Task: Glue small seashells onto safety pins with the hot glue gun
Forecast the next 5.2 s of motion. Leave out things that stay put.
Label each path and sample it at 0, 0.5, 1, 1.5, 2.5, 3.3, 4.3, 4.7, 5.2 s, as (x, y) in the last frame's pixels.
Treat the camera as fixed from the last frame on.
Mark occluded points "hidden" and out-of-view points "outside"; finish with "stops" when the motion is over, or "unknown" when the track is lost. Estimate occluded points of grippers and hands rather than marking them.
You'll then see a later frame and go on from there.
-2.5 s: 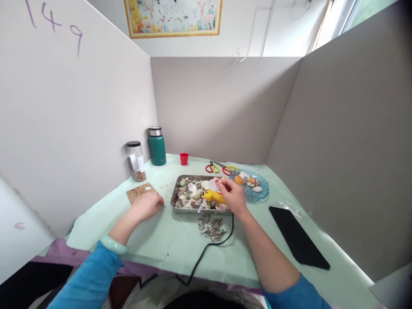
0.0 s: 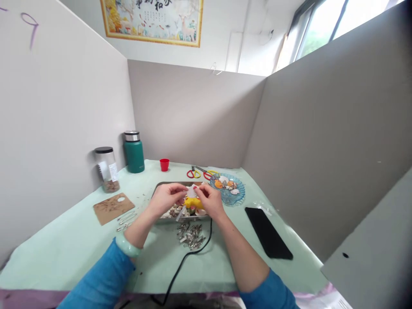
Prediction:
white round felt pad: (192, 191) (189, 192) (188, 194) (188, 194) (187, 194) (186, 189) (184, 192) stops

